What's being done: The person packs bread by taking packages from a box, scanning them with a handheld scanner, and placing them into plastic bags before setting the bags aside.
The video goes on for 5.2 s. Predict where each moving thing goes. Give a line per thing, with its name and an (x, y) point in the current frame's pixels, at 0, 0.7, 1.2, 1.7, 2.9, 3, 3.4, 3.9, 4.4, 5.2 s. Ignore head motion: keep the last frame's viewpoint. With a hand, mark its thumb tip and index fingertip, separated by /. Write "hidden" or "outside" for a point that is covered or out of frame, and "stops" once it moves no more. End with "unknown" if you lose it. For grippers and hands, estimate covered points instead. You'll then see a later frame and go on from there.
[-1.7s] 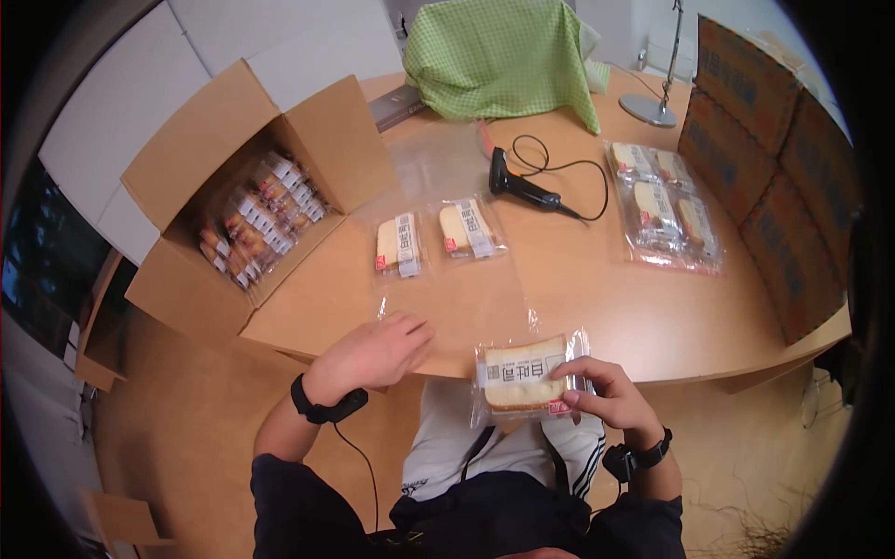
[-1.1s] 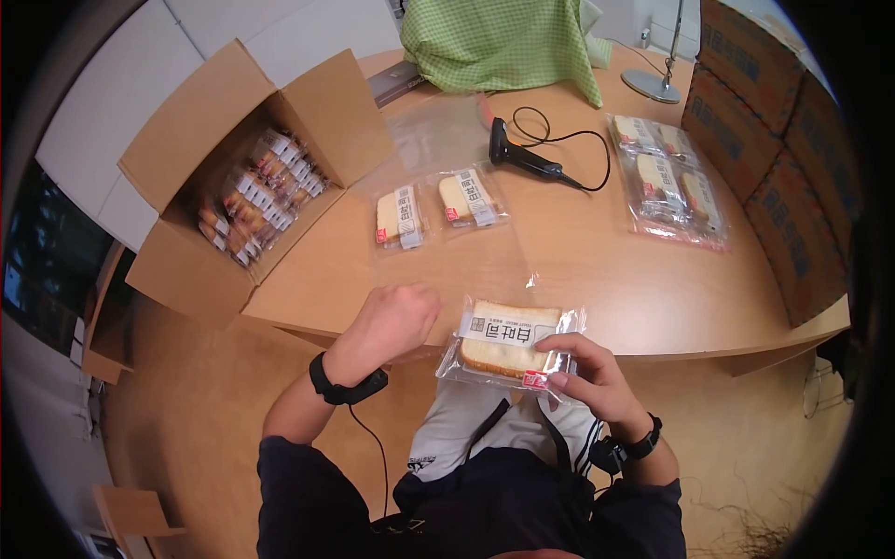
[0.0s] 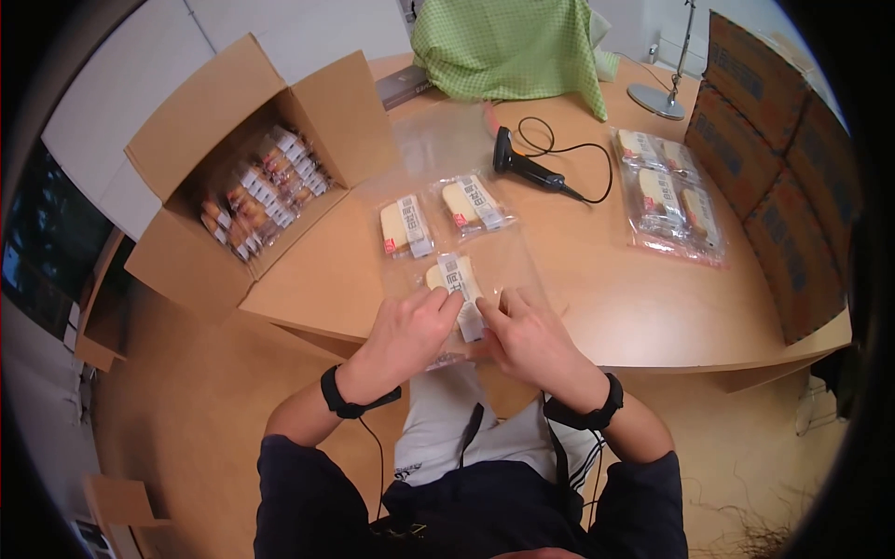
packaged white bread slice: (453, 291) (432, 289) stops
packaged white bread slice: hidden hidden hidden hidden (465, 131) (467, 131) (441, 161) (455, 178) stops
black handheld barcode scanner: (523, 165) (523, 165) (523, 165) (523, 165) (523, 165) (523, 165) (523, 165) (505, 150) (518, 151) (488, 189)
left hand: (447, 316)/(453, 307) (458, 327)/(464, 305) (263, 213)/(252, 193) (235, 205)/(228, 203) (432, 140)/(420, 106) (437, 142)/(428, 115) (429, 159)/(450, 161) (439, 180)/(451, 167) (433, 170)/(451, 167) (438, 171)/(447, 164)
right hand: (492, 340)/(486, 297) (456, 332)/(461, 313) (542, 340)/(543, 334) (554, 333)/(554, 330) (519, 170)/(536, 134) (482, 162)/(489, 149) (471, 173)/(461, 165) (511, 158)/(505, 138) (526, 167)/(535, 153) (529, 200)/(507, 185)

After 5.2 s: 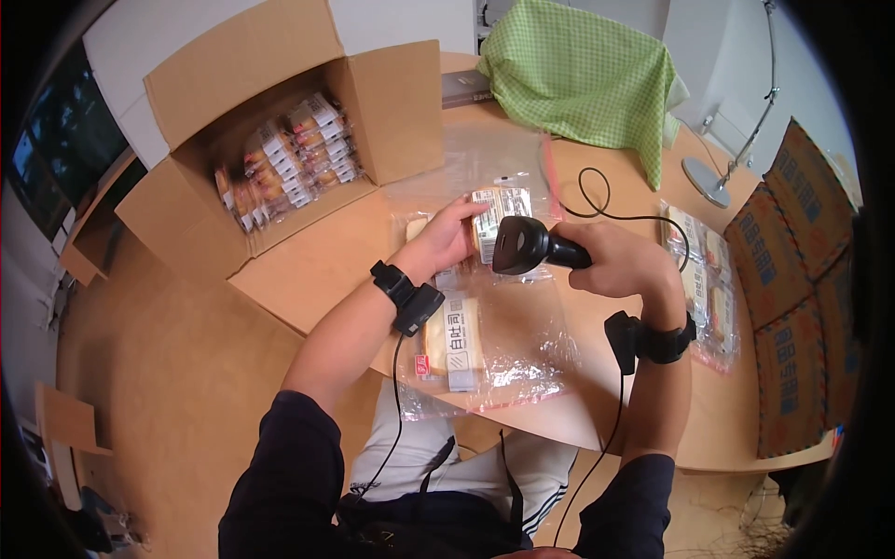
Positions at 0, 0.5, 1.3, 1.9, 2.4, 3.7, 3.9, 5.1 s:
packaged white bread slice: (501, 219) (501, 219) (451, 203) (467, 212) (487, 236) (556, 451) (548, 440) (536, 335)
black handheld barcode scanner: (543, 247) (535, 254) (581, 189) (563, 210) (560, 210) (575, 220) stops
left hand: (488, 203)/(498, 197) (488, 203)/(496, 197) (459, 191)/(488, 202) (477, 196)/(491, 209) (492, 206)/(504, 221) (508, 376)/(523, 348) (514, 358)/(515, 349) (527, 383)/(521, 366)
right hand: (583, 276)/(565, 251) (577, 284)/(560, 259) (579, 203)/(591, 198) (567, 232)/(576, 205) (550, 222)/(561, 173) (600, 452)/(587, 454) (589, 449)/(574, 457) (564, 434)/(550, 390)

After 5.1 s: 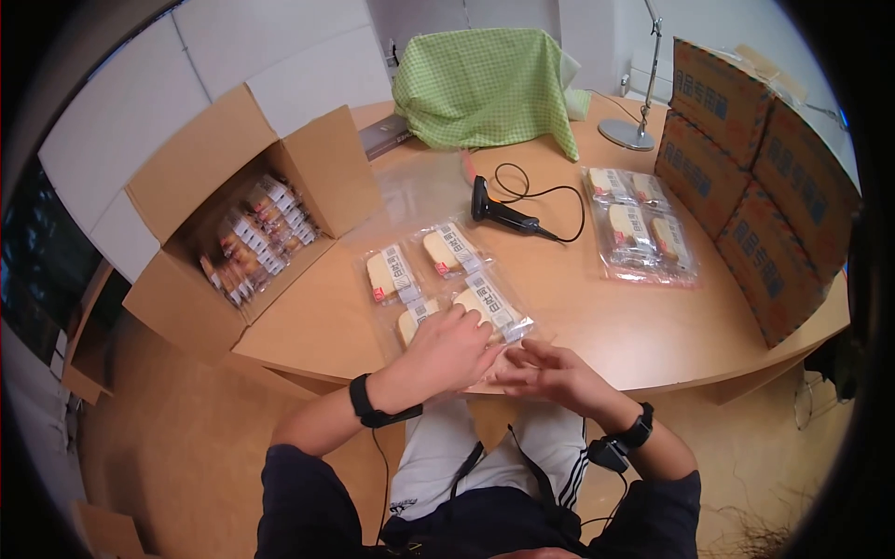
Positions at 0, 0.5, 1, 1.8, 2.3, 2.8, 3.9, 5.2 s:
packaged white bread slice: (417, 321) (417, 321) (417, 321) (424, 358) (419, 376) (422, 381) (584, 226) (620, 224)
packaged white bread slice: (487, 309) (485, 314) (485, 314) (489, 347) (487, 375) (486, 373) (640, 241) (664, 232)
clear plastic zip bag: (442, 293) (446, 304) (444, 300) (452, 326) (449, 342) (449, 341) (610, 212) (637, 214)
left hand: (489, 347)/(479, 335) (433, 383)/(435, 319) (436, 398)/(438, 332) (381, 404)/(384, 418) (385, 392)/(415, 396) (405, 404)/(400, 367) (586, 231)/(581, 196) (403, 250)/(403, 248)
right hand: (535, 377)/(512, 348) (538, 295)/(536, 273) (488, 264)/(498, 259) (497, 290)/(504, 294) (505, 313)/(516, 318) (484, 305)/(496, 290) (659, 194)/(659, 169) (527, 308)/(514, 296)

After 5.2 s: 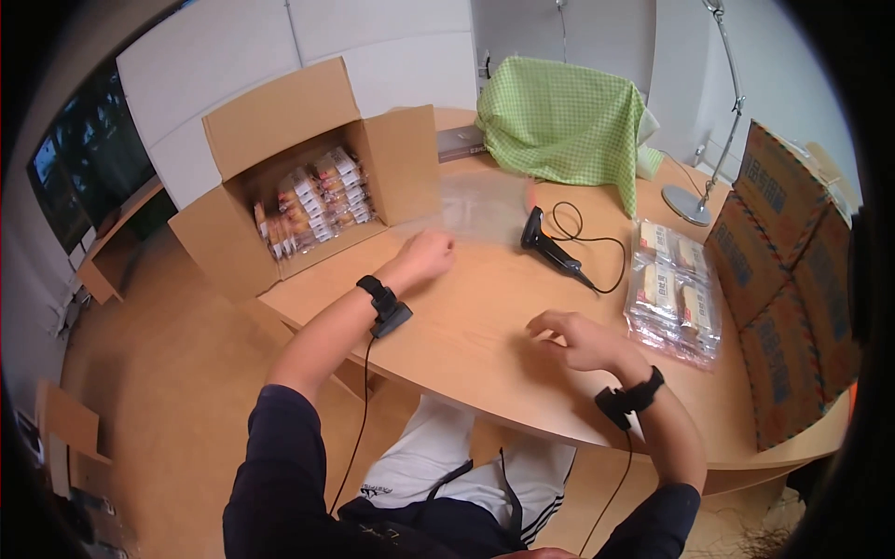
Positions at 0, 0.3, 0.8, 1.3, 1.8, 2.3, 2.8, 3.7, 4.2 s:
left hand: (449, 256)/(449, 254) (469, 242)/(470, 232) (486, 242)/(483, 228) (478, 233)/(473, 231) (473, 230)/(471, 235) (454, 209)/(452, 210) stops
right hand: (546, 342)/(538, 327) (523, 323)/(514, 323) (543, 307)/(529, 302) (546, 284)/(540, 278) (549, 266)/(544, 255) (552, 263)/(547, 249) (592, 298)/(458, 353) (450, 304)/(495, 281) (418, 300)/(470, 270)

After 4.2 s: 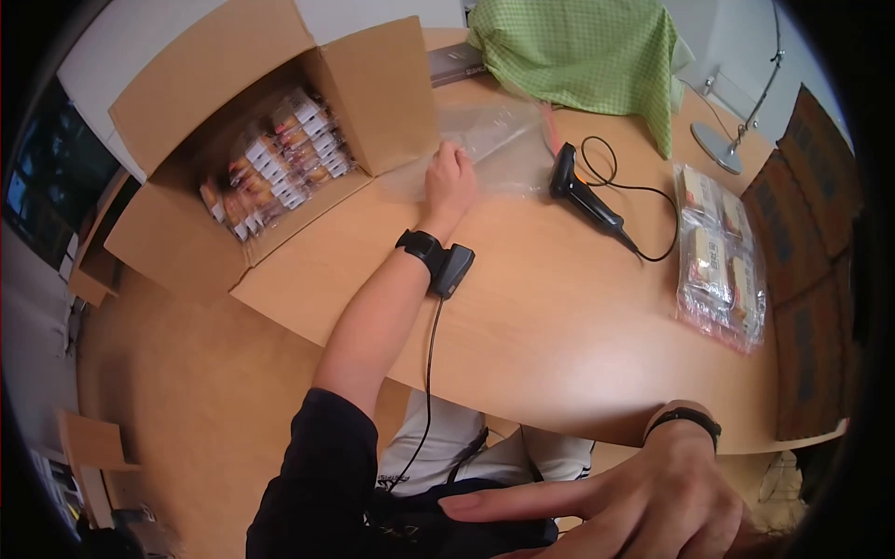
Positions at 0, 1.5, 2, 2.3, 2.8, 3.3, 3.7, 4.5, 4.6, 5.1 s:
packaged white bread slice: hidden hidden hidden hidden hidden (269, 145) (269, 143) (540, 161) (540, 164) (498, 179)
clear plastic zip bag: (478, 150) (485, 149) (528, 263) (505, 334) (495, 328) stops
left hand: (460, 150)/(458, 151) (473, 166)/(470, 165) (440, 286)/(442, 289) (421, 314)/(427, 316) (359, 255)/(384, 239) (305, 149)/(302, 125) (313, 138)/(302, 120) (490, 135)/(482, 98) (489, 153)/(464, 108) (486, 189)/(490, 177)
right hand: (455, 462)/(555, 379) (630, 530)/(588, 470) (622, 310)/(616, 273) (619, 290)/(616, 267) (589, 273)/(596, 260) (594, 275)/(603, 261) (596, 272)/(604, 257) (588, 175)/(572, 169) (584, 173)/(575, 166) (591, 179)/(606, 158)

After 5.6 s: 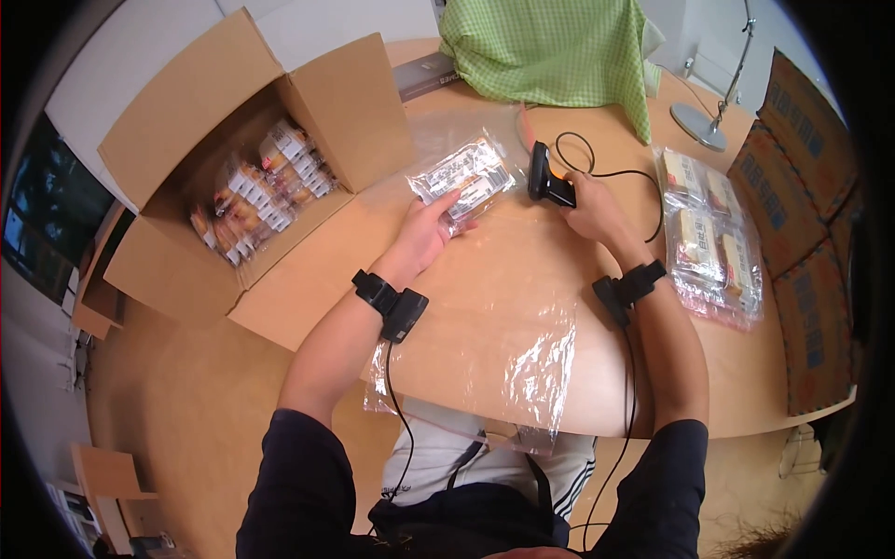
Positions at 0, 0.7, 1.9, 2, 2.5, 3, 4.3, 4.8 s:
packaged white bread slice: (461, 180) (452, 173) (453, 173) (452, 174) (454, 176) (453, 176) (480, 183) (496, 195)
black handheld barcode scanner: (554, 186) (539, 168) (557, 166) (551, 169) (545, 179) (558, 168) stops
left hand: (454, 191)/(461, 182) (447, 187)/(456, 178) (440, 186)/(450, 177) (438, 186)/(447, 178) (437, 186)/(449, 180) (436, 186)/(447, 181) (471, 202)/(472, 179) (481, 218)/(492, 194)
right hand: (568, 206)/(569, 175) (561, 201)/(557, 186) (558, 185)/(569, 173) (554, 191)/(564, 172) (554, 204)/(559, 174) (548, 181)/(514, 159) (507, 223)/(512, 254) (525, 185)/(531, 225)

